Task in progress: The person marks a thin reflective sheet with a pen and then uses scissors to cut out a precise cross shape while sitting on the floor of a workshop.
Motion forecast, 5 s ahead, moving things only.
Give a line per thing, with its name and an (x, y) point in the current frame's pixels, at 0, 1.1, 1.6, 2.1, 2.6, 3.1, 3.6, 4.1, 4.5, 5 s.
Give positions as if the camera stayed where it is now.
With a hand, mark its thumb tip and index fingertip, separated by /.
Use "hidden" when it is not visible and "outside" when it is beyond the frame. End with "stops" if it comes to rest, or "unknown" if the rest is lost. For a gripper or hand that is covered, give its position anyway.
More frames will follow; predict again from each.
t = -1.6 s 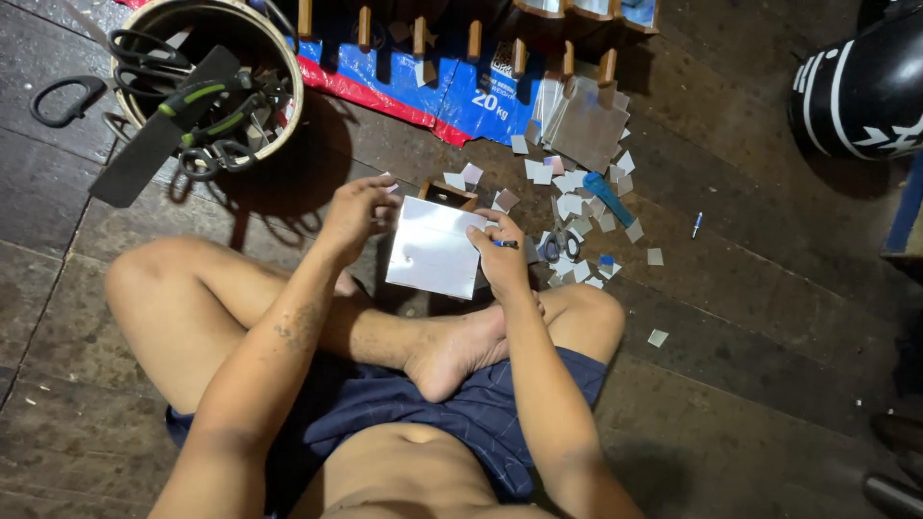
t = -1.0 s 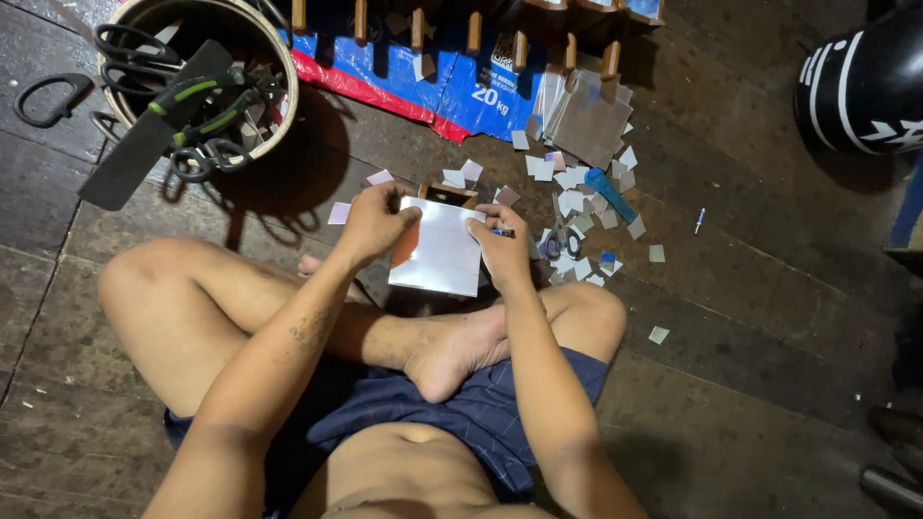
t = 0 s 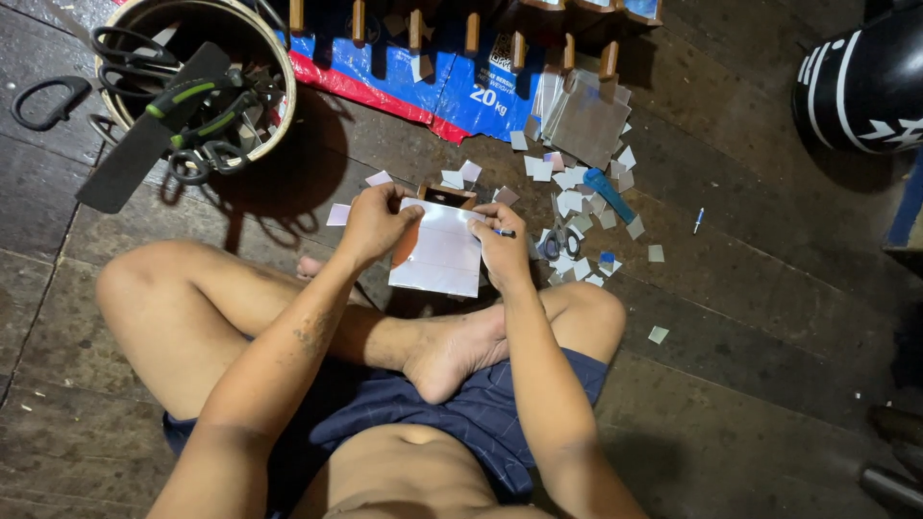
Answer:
blue and black pen: (503, 234) (505, 229) (508, 209) (445, 209) (449, 209) (456, 204) (495, 228) (493, 225) (494, 223) (533, 233)
right hand: (469, 224)/(471, 210) (468, 224)/(469, 209) (500, 209)/(502, 199) (435, 209)/(439, 204) (438, 210)/(440, 206) (443, 207)/(446, 203) (480, 223)/(485, 220) (474, 219)/(481, 217) (475, 218)/(481, 215) (521, 225)/(518, 221)

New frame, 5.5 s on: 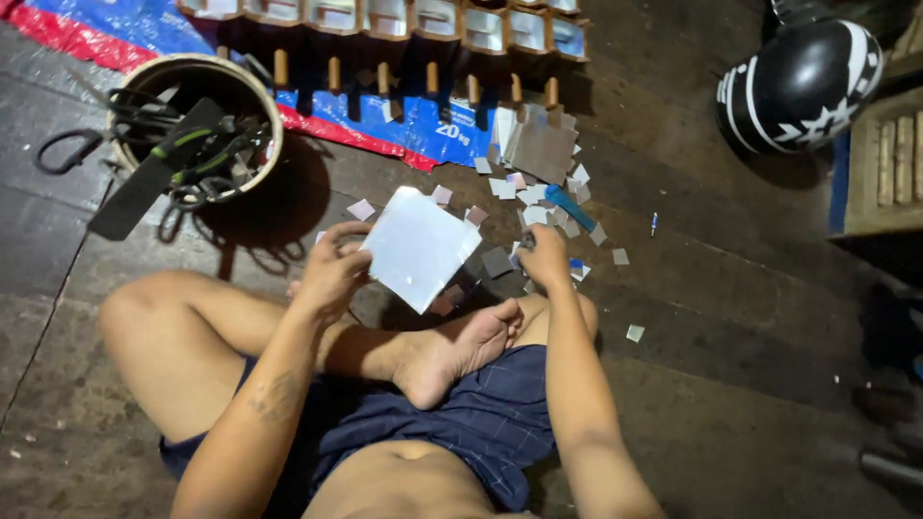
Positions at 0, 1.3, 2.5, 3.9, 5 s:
thin reflective sheet: (420, 248) (432, 292) (400, 267) (449, 225) (475, 240)
gray-handled scissors: (525, 241) (542, 227) (481, 354) (464, 373) (465, 362)
left hand: (368, 259)/(363, 229) (412, 332)/(384, 260) (388, 319)/(327, 251) (431, 294)/(355, 206) (449, 311)/(393, 214)
right hand: (518, 251)/(525, 234) (524, 240)/(540, 216) (474, 346)/(474, 301) (439, 393)/(435, 328) (449, 369)/(443, 329)

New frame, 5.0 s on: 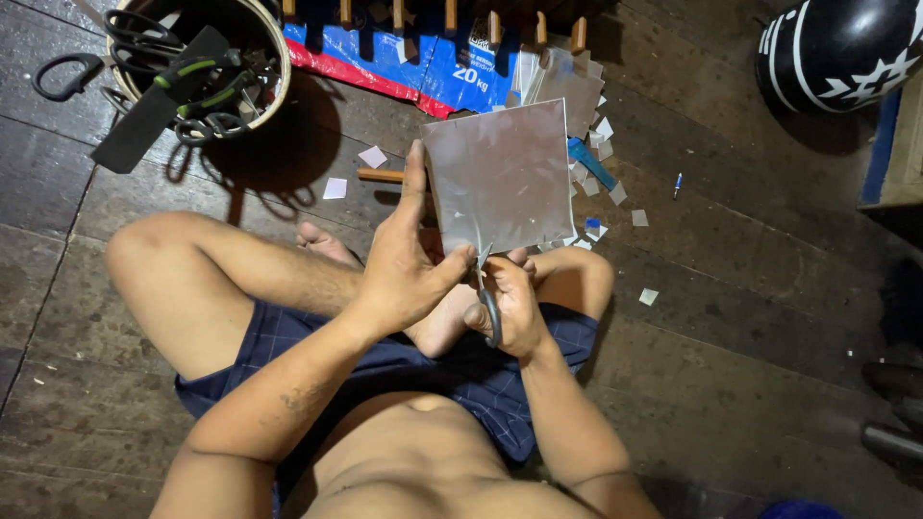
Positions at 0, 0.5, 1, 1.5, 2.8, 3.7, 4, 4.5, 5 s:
thin reflective sheet: (498, 179) (500, 182) (498, 175) (502, 173) (480, 153) (487, 156) (491, 156) (496, 151) (497, 149)
gray-handled scissors: (487, 296) (487, 297) (488, 292) (488, 289) (500, 280) (505, 285) (506, 286) (504, 278) (505, 275)
left hand: (466, 254)/(410, 145) (467, 257)/(415, 143) (465, 251)/(410, 137) (475, 253)/(412, 136) (476, 236)/(466, 182) (482, 230)/(466, 179) (487, 233)/(469, 180) stops
right hand: (463, 315)/(457, 277) (465, 321)/(459, 282) (458, 317)/(463, 286) (450, 313)/(460, 291) (463, 299)/(469, 275) (468, 302)/(469, 269) (476, 303)/(479, 275) (471, 309)/(474, 271) (458, 298)/(475, 268)

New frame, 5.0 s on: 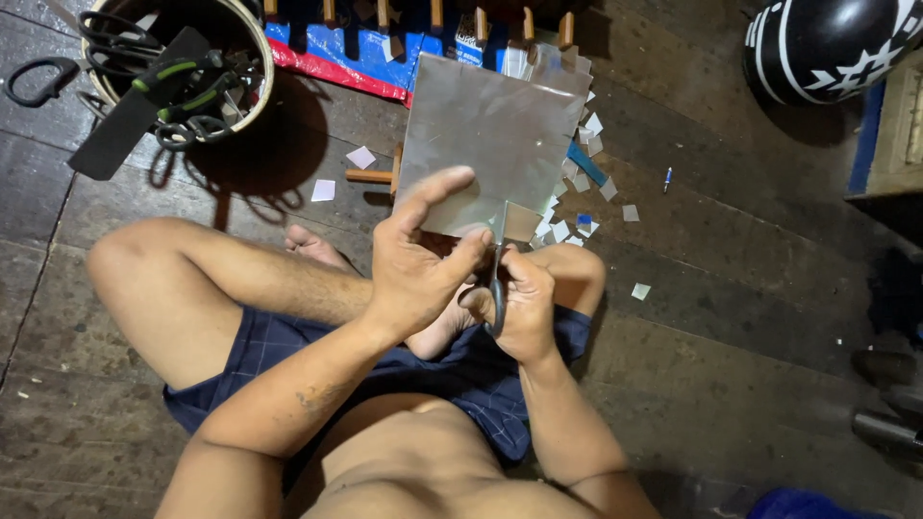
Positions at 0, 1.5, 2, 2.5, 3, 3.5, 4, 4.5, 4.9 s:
thin reflective sheet: (487, 147) (489, 133) (506, 143) (512, 148) (512, 151) (507, 146) (510, 144) (479, 150) (459, 154)
gray-handled scissors: (498, 274) (552, 246) (501, 281) (503, 276) (500, 277) (497, 274) (499, 273) (492, 295) (492, 280)
left hand: (481, 235)/(462, 176) (439, 192)/(431, 145) (476, 228)/(454, 160) (481, 236)/(460, 163) (478, 240)/(460, 166) (478, 237)/(458, 163) (477, 237)/(458, 165) (453, 208)/(449, 152) (464, 218)/(455, 180)
right hand: (450, 299)/(467, 267) (530, 230)/(547, 221) (475, 311)/(468, 253) (483, 303)/(459, 238) (465, 303)/(462, 259) (462, 301)/(458, 250) (453, 291)/(472, 277) (455, 332)/(458, 279) (453, 297)/(456, 258)

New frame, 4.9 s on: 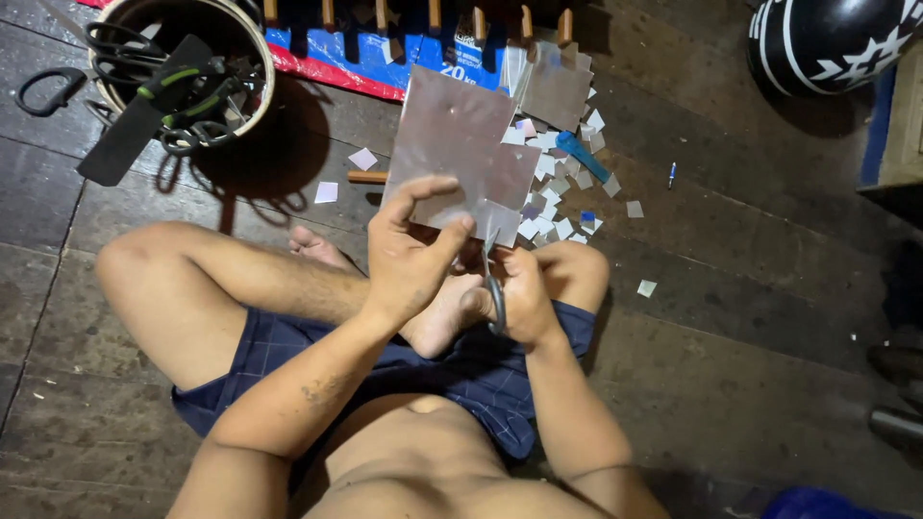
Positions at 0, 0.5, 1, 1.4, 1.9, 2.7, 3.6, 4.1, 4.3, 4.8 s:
thin reflective sheet: (457, 156) (453, 151) (458, 149) (459, 151) (466, 150) (464, 150) (471, 151) (473, 156) (472, 157) (505, 199)
gray-handled scissors: (492, 281) (490, 278) (495, 280) (495, 278) (498, 274) (495, 272) (501, 277) (499, 277) (497, 281) (538, 268)
left hand: (463, 219)/(453, 182) (467, 224)/(449, 180) (474, 226)/(453, 184) (476, 227)/(456, 187) (482, 229)/(460, 186) (483, 227)/(458, 176) (484, 240)/(465, 186) (484, 241)/(467, 189) (484, 240)/(462, 188) (488, 253)/(462, 194)
right hand: (453, 299)/(456, 259) (454, 300)/(452, 255) (449, 297)/(454, 264) (444, 297)/(464, 273) (456, 302)/(467, 263) (451, 301)/(464, 270) (456, 302)/(469, 274) (455, 307)/(470, 284) (450, 298)/(468, 275) (512, 244)/(538, 234)

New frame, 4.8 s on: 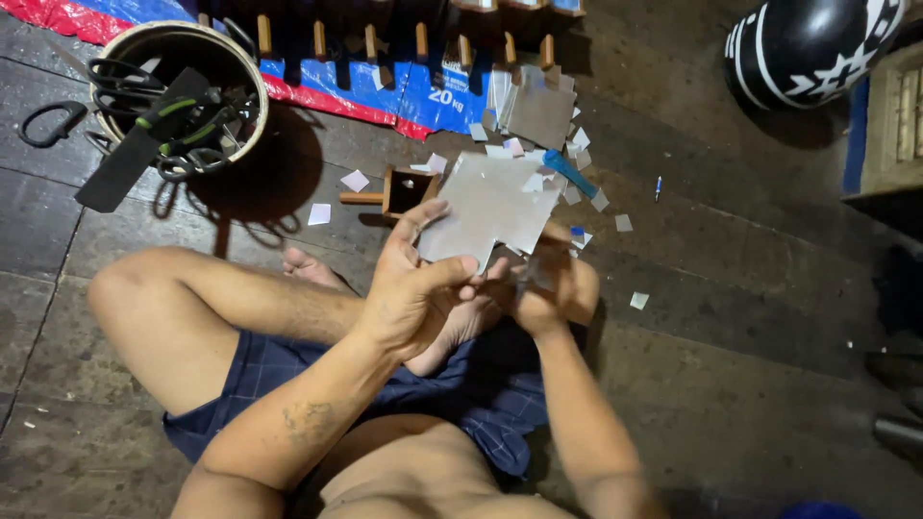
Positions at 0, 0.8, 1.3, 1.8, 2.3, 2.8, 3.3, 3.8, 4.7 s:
thin reflective sheet: (487, 211) (428, 147) (474, 171) (492, 181) (486, 181) (483, 183) (482, 181) (484, 179) (489, 174)
gray-handled scissors: (525, 277) (555, 304) (527, 279) (505, 287) (488, 299) stops
left hand: (472, 264)/(446, 208) (446, 212)/(362, 148) (440, 219)/(411, 174) (456, 241)/(443, 197) (459, 251)/(427, 169) (461, 258)/(420, 171) (463, 263)/(416, 166) (462, 262)/(418, 164) (467, 261)/(425, 168)
right hand: (498, 254)/(523, 243) (535, 252)/(556, 280) (506, 267)/(501, 267) (462, 300)/(477, 274) (456, 316)/(461, 285) (454, 315)/(461, 285) (459, 325)/(463, 288) (457, 325)/(464, 293) (453, 318)/(464, 293)

